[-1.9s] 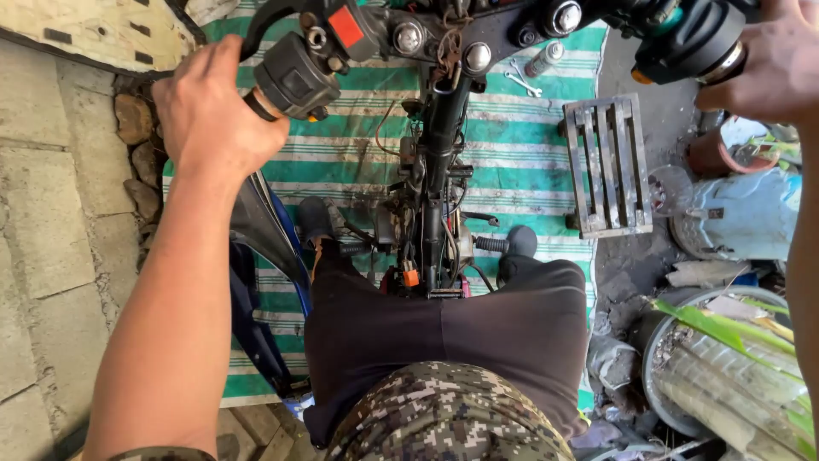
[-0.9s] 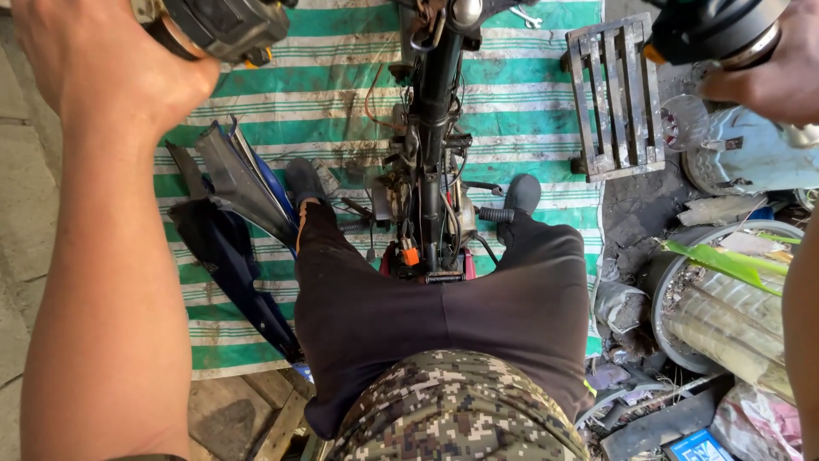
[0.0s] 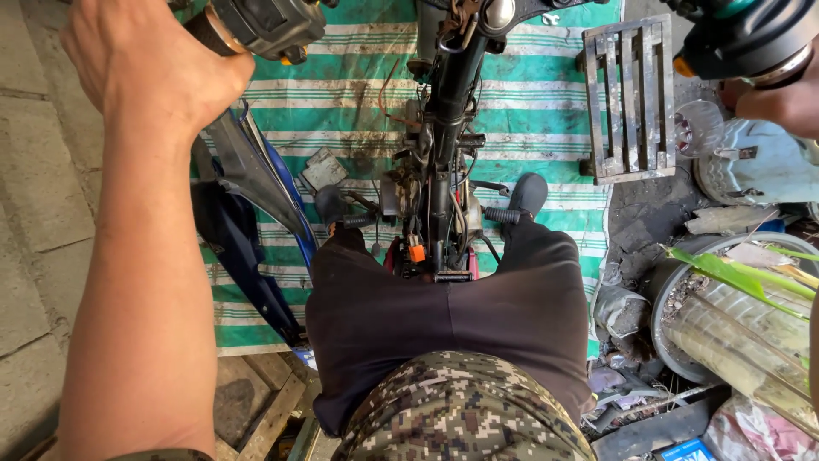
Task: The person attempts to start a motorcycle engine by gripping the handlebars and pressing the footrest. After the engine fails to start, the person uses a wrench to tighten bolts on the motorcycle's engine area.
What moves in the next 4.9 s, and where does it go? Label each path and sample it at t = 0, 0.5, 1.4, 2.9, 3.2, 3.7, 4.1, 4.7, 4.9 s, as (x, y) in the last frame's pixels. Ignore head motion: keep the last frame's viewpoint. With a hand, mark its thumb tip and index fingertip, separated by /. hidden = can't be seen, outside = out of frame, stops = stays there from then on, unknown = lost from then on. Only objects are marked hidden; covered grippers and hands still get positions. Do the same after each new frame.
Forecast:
black motorcycle handlebar: (499, 6) (490, 12) (487, 14) (488, 15) (485, 13) (481, 2) (480, 3) outside outside
left hand: (220, 25)/(167, 0) (220, 51)/(195, 28) (224, 19)/(154, 4) (235, 64)/outside (241, 75)/outside (233, 53)/outside (218, 48)/outside (222, 45)/outside (224, 44)/outside
right hand: (745, 109)/(718, 68) (749, 110)/(724, 61) (731, 118)/(712, 67) (719, 105)/(722, 99) (725, 133)/(732, 84) (699, 82)/(723, 51) (696, 47)/(722, 21) (691, 72)/(719, 2) (693, 68)/(716, 2)

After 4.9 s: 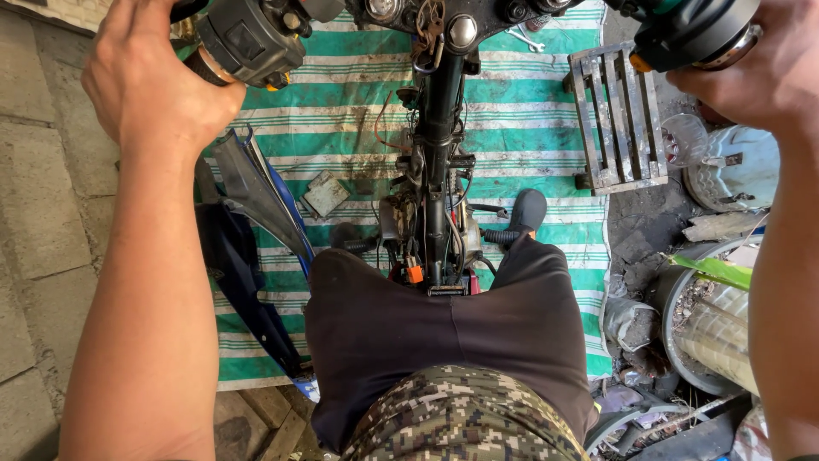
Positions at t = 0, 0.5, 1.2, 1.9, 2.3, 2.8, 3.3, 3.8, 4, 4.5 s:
left hand: (228, 73)/outside (227, 74)/outside (226, 69)/outside (225, 66)/(172, 3) (224, 58)/(166, 10) (221, 61)/(163, 8) stops
right hand: (667, 75)/(682, 14) (666, 73)/(681, 14) (666, 74)/(680, 15) (665, 75)/(679, 14) (671, 66)/outside (671, 65)/outside (665, 71)/(680, 14) (672, 71)/outside (671, 71)/outside (667, 70)/outside

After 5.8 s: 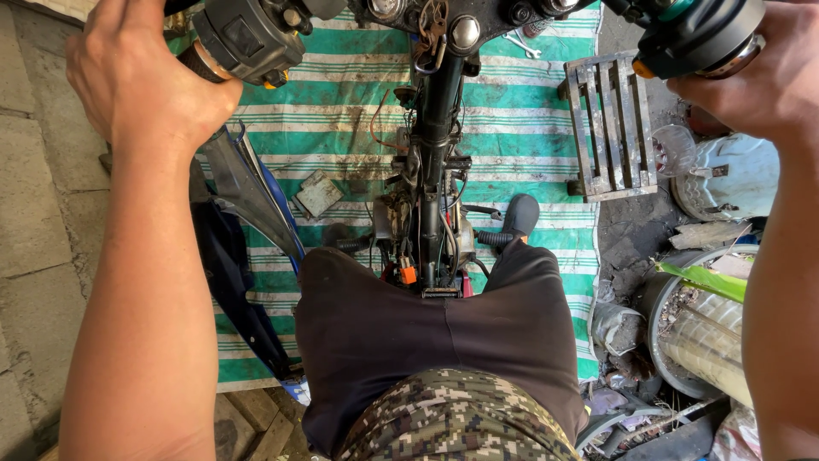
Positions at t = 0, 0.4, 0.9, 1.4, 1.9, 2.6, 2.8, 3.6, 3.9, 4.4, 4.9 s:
right hand: (667, 77)/(679, 21) (670, 74)/(687, 28) (672, 76)/(688, 32) (674, 83)/(688, 26) (676, 82)/(688, 24) (674, 82)/(688, 24) (673, 83)/(689, 24) (675, 84)/(687, 5) stops

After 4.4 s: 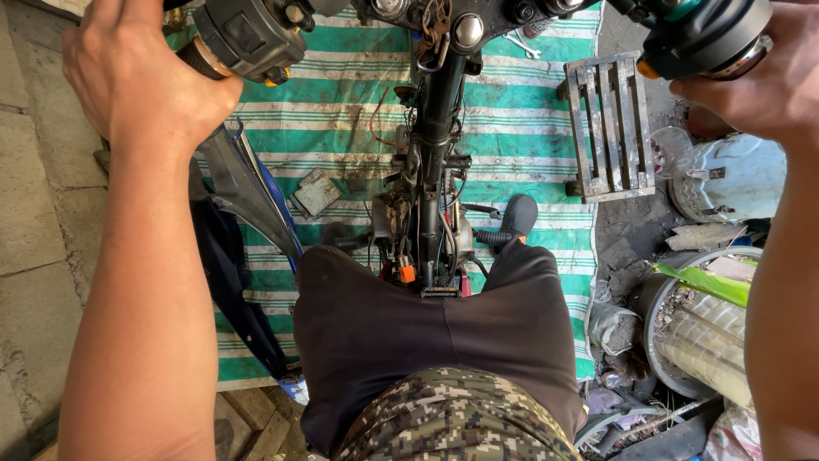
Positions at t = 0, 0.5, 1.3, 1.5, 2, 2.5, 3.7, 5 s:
left hand: (224, 59)/(167, 0) (222, 54)/outside (204, 45)/(174, 35) (205, 47)/(170, 23) (217, 43)/(171, 26) (246, 79)/(168, 6) (232, 72)/(179, 17) (232, 72)/(183, 24)
right hand: (674, 85)/(687, 21) (675, 87)/(687, 17) (675, 82)/(691, 4) (676, 83)/(693, 3) (673, 86)/(689, 6) (680, 87)/(714, 0) (675, 91)/(714, 10) (670, 98)/(687, 24)

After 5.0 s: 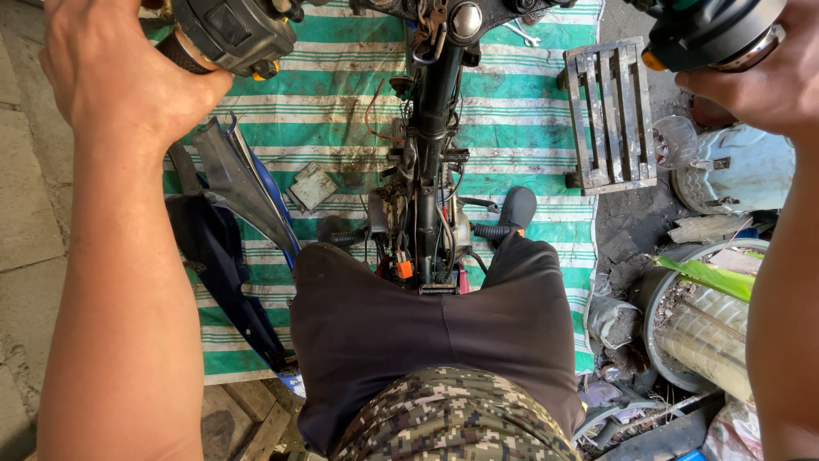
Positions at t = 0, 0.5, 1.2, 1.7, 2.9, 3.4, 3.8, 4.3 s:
black motorcycle handlebar: (467, 9) (466, 9) (466, 15) (463, 17) (449, 11) (428, 17) (340, 32) (305, 57)
left hand: (215, 56)/(159, 4) (213, 58)/(158, 7) (214, 62)/(164, 18) (213, 62)/(162, 6) (210, 90)/(170, 50) (196, 135)/(170, 144) (190, 209)/(172, 214) (231, 278)/(211, 293)
right hand: (680, 83)/(702, 2) (682, 79)/outside (681, 82)/outside (679, 82)/outside (649, 69)/(698, 25) (683, 248)/(723, 215) (513, 332)/(513, 318) (414, 303)/(414, 297)

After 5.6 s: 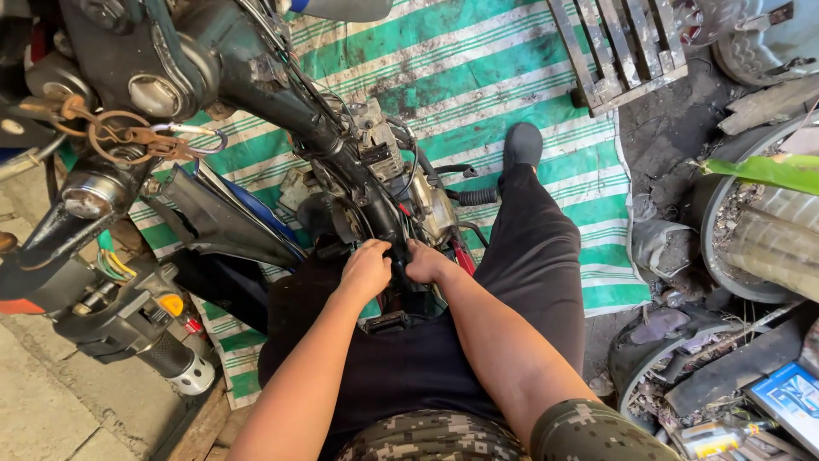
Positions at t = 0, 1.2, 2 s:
black motorcycle handlebar: (134, 74) (10, 78) (160, 54)
left hand: (388, 259)/(390, 247) outside outside
right hand: (412, 268)/(409, 239) (404, 208)/(406, 204) (416, 219)/(419, 216)

